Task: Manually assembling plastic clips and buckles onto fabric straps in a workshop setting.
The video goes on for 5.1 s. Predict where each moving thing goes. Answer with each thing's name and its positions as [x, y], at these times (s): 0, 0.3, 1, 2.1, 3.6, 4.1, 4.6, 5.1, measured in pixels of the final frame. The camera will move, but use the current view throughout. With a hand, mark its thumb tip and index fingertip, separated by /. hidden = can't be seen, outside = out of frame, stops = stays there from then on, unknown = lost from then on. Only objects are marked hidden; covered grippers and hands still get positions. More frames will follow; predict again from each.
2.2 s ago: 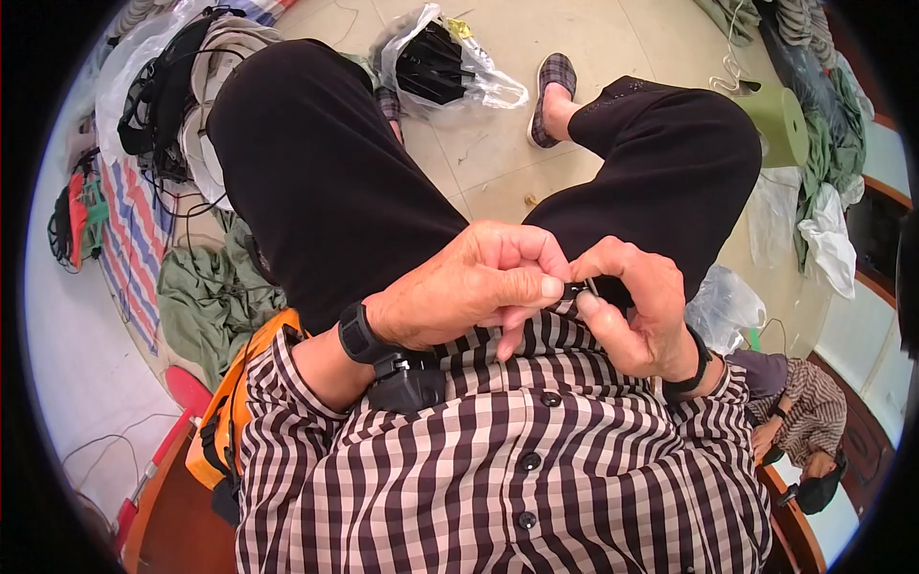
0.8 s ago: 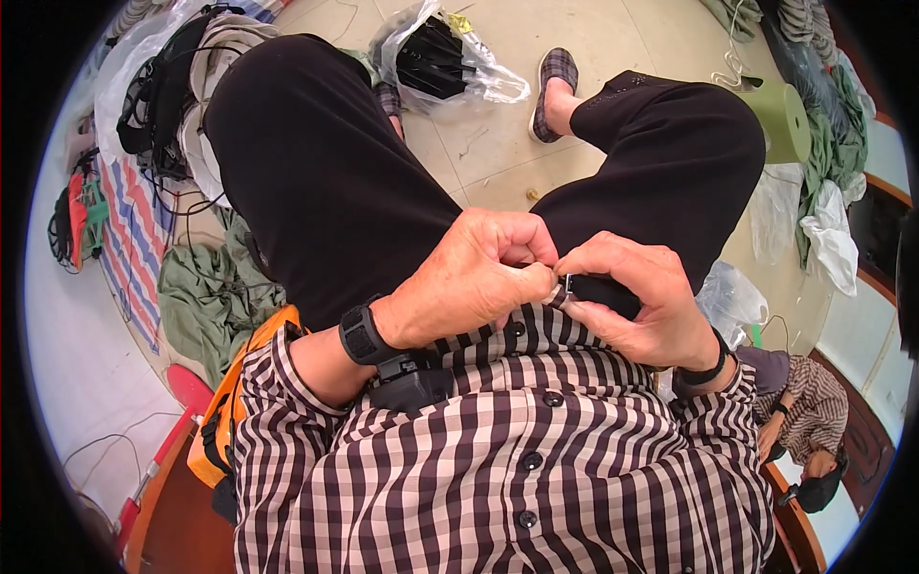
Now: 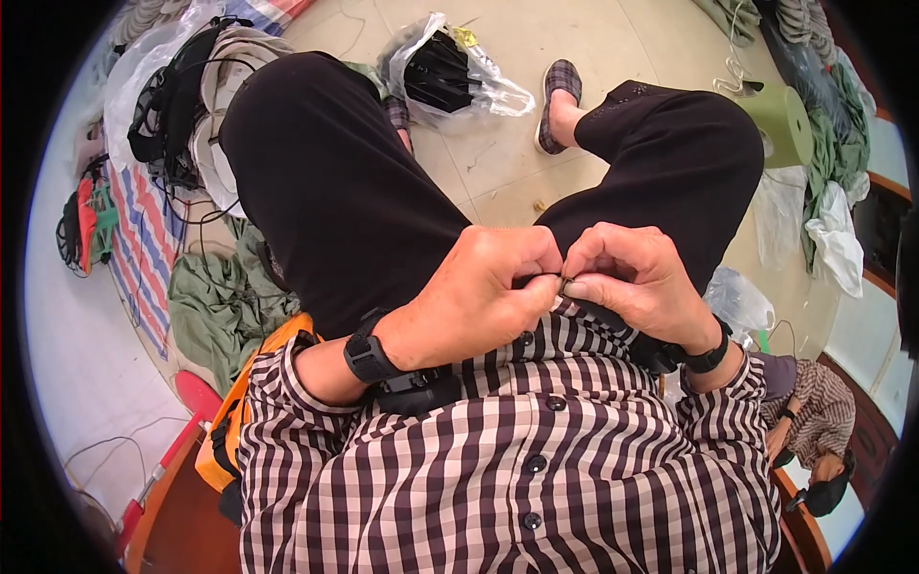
black fabric strap: [546, 281] [569, 263] [552, 239] [594, 227] [581, 256] [595, 239] [589, 223] [589, 206]
small metal buckle: [563, 283] [572, 261] hidden hidden [586, 241] [591, 245] [594, 239] [579, 230]
left hand: [546, 275]/[546, 278] [564, 266]/[561, 275] [539, 225]/[530, 251] [555, 227]/[554, 227] [573, 247]/[596, 269] [571, 263]/[582, 258] [568, 258]/[572, 262] [567, 254]/[572, 239]
right hand: [570, 289]/[575, 276] [577, 268]/[581, 252] [569, 265]/[581, 245] [603, 235]/[612, 222] [621, 219]/[604, 240] [626, 215]/[605, 220] [635, 215]/[611, 212] [638, 230]/[612, 206]

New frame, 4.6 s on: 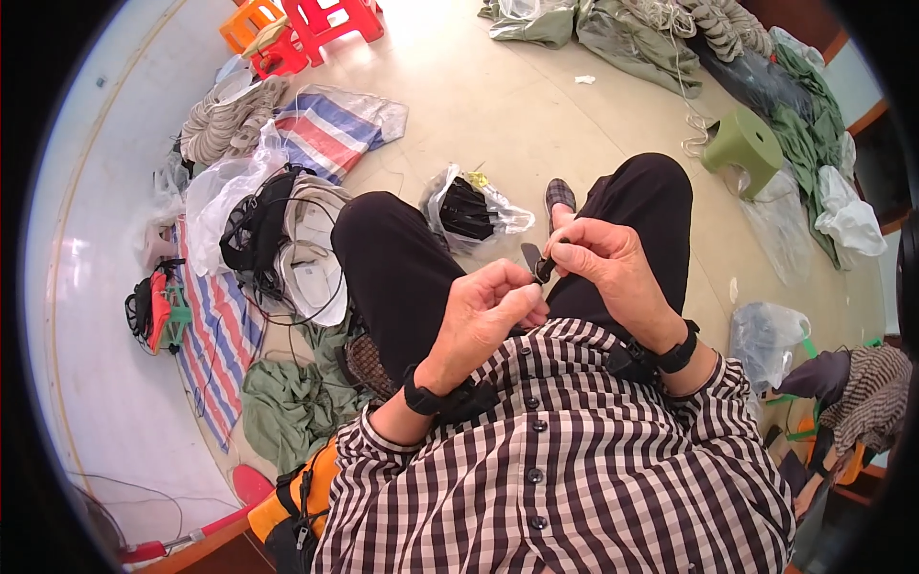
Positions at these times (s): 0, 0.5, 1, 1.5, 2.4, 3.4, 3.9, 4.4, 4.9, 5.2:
black fabric strap: [537, 264] [530, 253] [534, 261] [524, 248] [520, 243] [504, 238] [501, 242] [500, 265] [509, 262] [512, 271]
small metal buckle: [543, 273] [529, 267] [534, 270] [523, 263] [520, 258] [506, 251] [511, 257] [513, 270] [516, 279] [523, 289]
left hand: [531, 288]/[538, 292] [527, 283]/[533, 278] [529, 283]/[545, 277] [521, 272]/[528, 266] [515, 267]/[517, 260] [501, 258]/[503, 253] [501, 268]/[501, 261] [506, 282]/[505, 276] [515, 292]/[515, 286] [512, 297]/[516, 292]
right hand: [556, 249]/[550, 255] [555, 254]/[543, 249] [548, 252]/[539, 253] [540, 270]/[536, 264] [540, 257]/[536, 270] [522, 258]/[520, 265] [526, 243]/[522, 249] [517, 281]/[509, 257] [523, 274]/[523, 267] [530, 265]/[533, 273]

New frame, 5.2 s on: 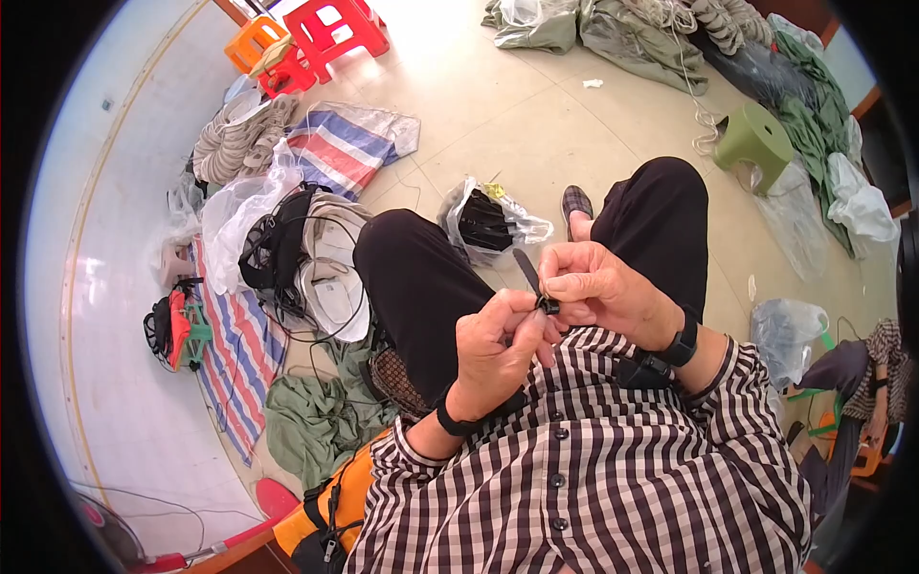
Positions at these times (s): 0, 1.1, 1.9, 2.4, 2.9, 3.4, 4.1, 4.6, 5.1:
black fabric strap: [536, 287] [549, 275] [540, 283] [488, 227] [492, 238] [475, 232] [515, 234] [490, 245] [483, 239]
small metal buckle: [547, 304] [539, 294] [536, 297] [483, 214] [481, 222] hidden hidden hidden hidden
left hand: [536, 312]/[540, 306] [529, 305]/[540, 296] [533, 308]/[539, 302] [485, 231]/[492, 223] [483, 225]/[498, 223] [465, 215]/[471, 201] [373, 243]/[378, 231] [373, 255]/[377, 249] [369, 252]/[374, 243]
right hand: [553, 280]/[556, 288] [554, 270]/[550, 284] [546, 248]/[554, 277] [521, 281]/[513, 297] [522, 278]/[519, 298] [516, 262]/[510, 275] [528, 237]/[522, 238] [499, 237]/[493, 238] [489, 233]/[484, 236]

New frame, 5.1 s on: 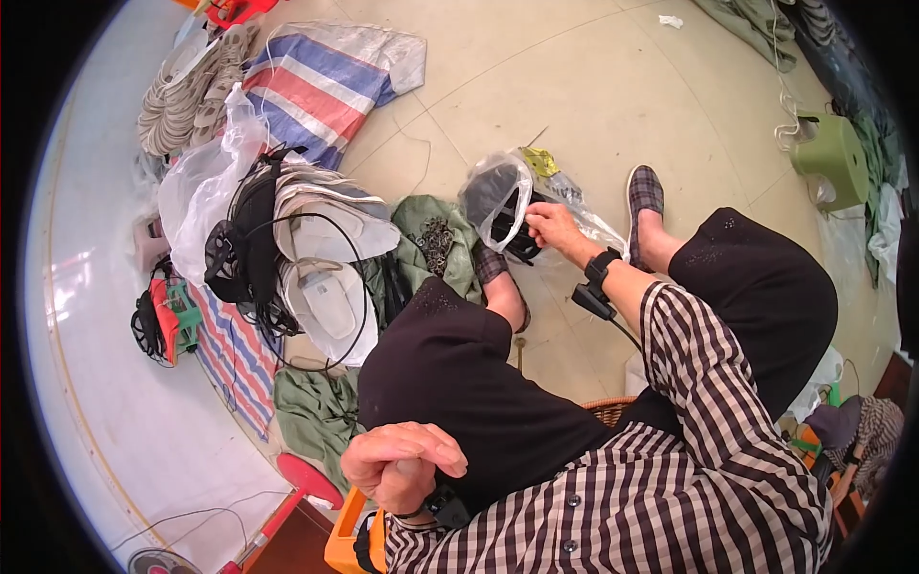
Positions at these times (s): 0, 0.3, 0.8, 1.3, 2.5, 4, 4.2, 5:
black fabric strap: hidden hidden hidden hidden hidden [427, 275] [426, 251] [408, 253]
left hand: [406, 458]/[411, 447] [408, 458]/[407, 451] [410, 463]/[416, 452] [401, 435]/[410, 422] [446, 320]/[447, 322] [438, 291]/[441, 288] [437, 263]/[438, 263] [427, 260]/[430, 262]
right hand: [528, 217]/[521, 218] [535, 217]/[531, 220] [542, 215]/[540, 214] [530, 230]/[526, 231] [666, 284]/[656, 280] [653, 296]/[643, 296] [652, 295]/[642, 295] [639, 315]/[632, 313]

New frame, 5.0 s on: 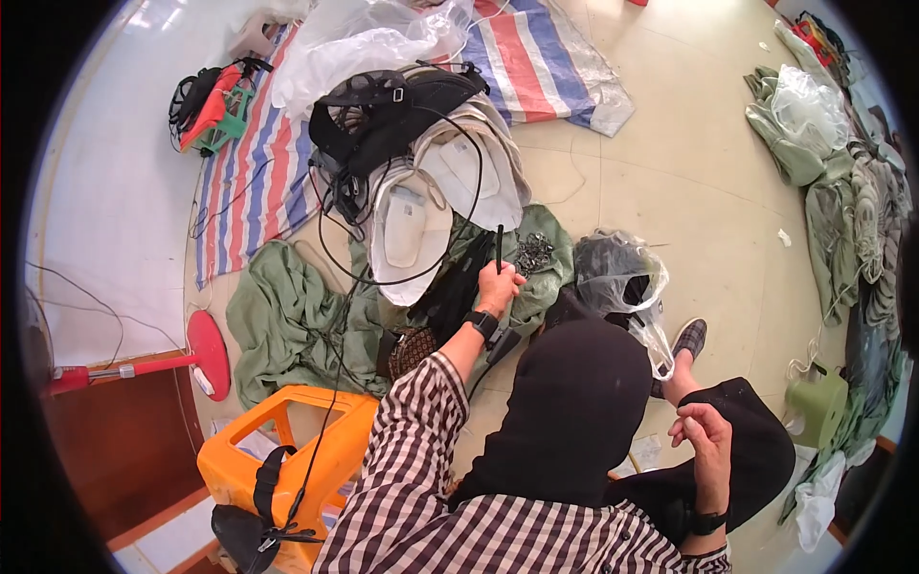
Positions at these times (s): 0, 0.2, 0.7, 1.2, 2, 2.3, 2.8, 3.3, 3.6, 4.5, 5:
black fabric strap: [500, 248] [491, 241] [614, 455] [662, 533] [626, 514] [628, 515] [679, 515] outside [633, 563] [652, 539] [643, 538]
small metal buckle: hidden hidden [640, 487] [668, 552] [660, 539] [648, 538] hidden hidden hidden [651, 547] [645, 542]
left hand: [511, 267]/[511, 270] [511, 262]/[513, 264] [634, 481]/[634, 480] [667, 546]/[664, 543] [644, 482]/[677, 489] [644, 486]/[679, 483] [643, 512]/[672, 493] [611, 567]/[613, 558] [612, 565]/[609, 561] [642, 537]/[638, 536] [641, 536]/[636, 535]
right hand: [688, 418]/[681, 415] [683, 427]/[674, 421] [675, 519]/[672, 503] [681, 561]/[673, 551] [674, 540]/[663, 531] [658, 536]/[652, 524] [672, 527]/[681, 517] [641, 573]/outside [664, 546]/[675, 556] [662, 541]/[669, 541] [662, 540]/[655, 537]

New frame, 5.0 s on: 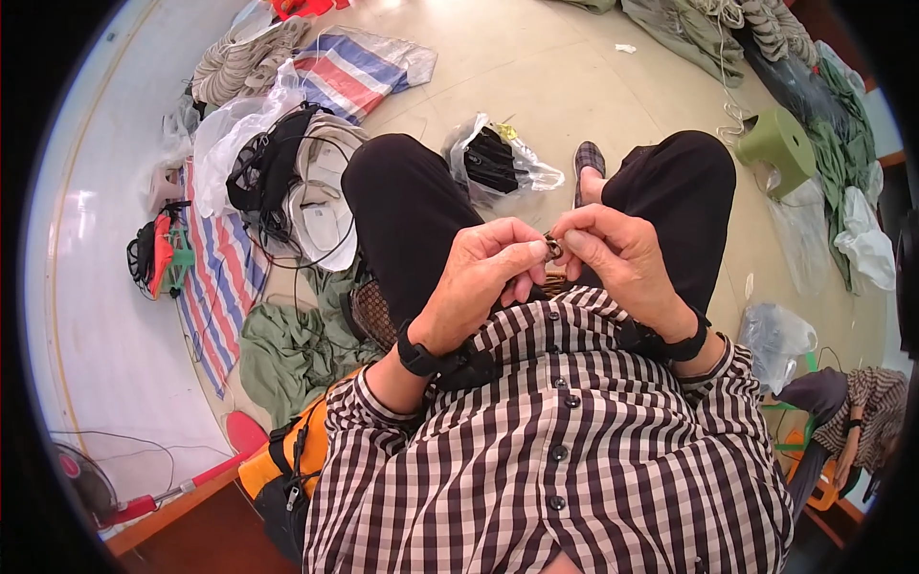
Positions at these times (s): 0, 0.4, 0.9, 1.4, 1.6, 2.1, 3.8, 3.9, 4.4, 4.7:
black fabric strap: [547, 247] [517, 270] [517, 278] [521, 272] [516, 279] [531, 262] [550, 257] [550, 257] [569, 256] [570, 262]
small metal buckle: [553, 248] [549, 247] [555, 252] [553, 244] [549, 250] [545, 248] [574, 238] [574, 238] [578, 248] [575, 258]
left hand: [537, 242]/[545, 253] [534, 235]/[541, 249] [538, 244]/[546, 255] [541, 240]/[550, 254] [536, 245]/[544, 261] [536, 252]/[542, 269] [532, 261]/[542, 267] [533, 261]/[542, 268] [550, 256]/[555, 272] [550, 262]/[558, 279]
right hand: [569, 235]/[557, 237] [562, 252]/[553, 232] [564, 253]/[551, 237] [550, 260]/[550, 232] [549, 259]/[545, 235] [557, 258]/[550, 236] [583, 240]/[567, 228] [584, 241]/[567, 229] [578, 267]/[569, 238] [584, 265]/[573, 241]

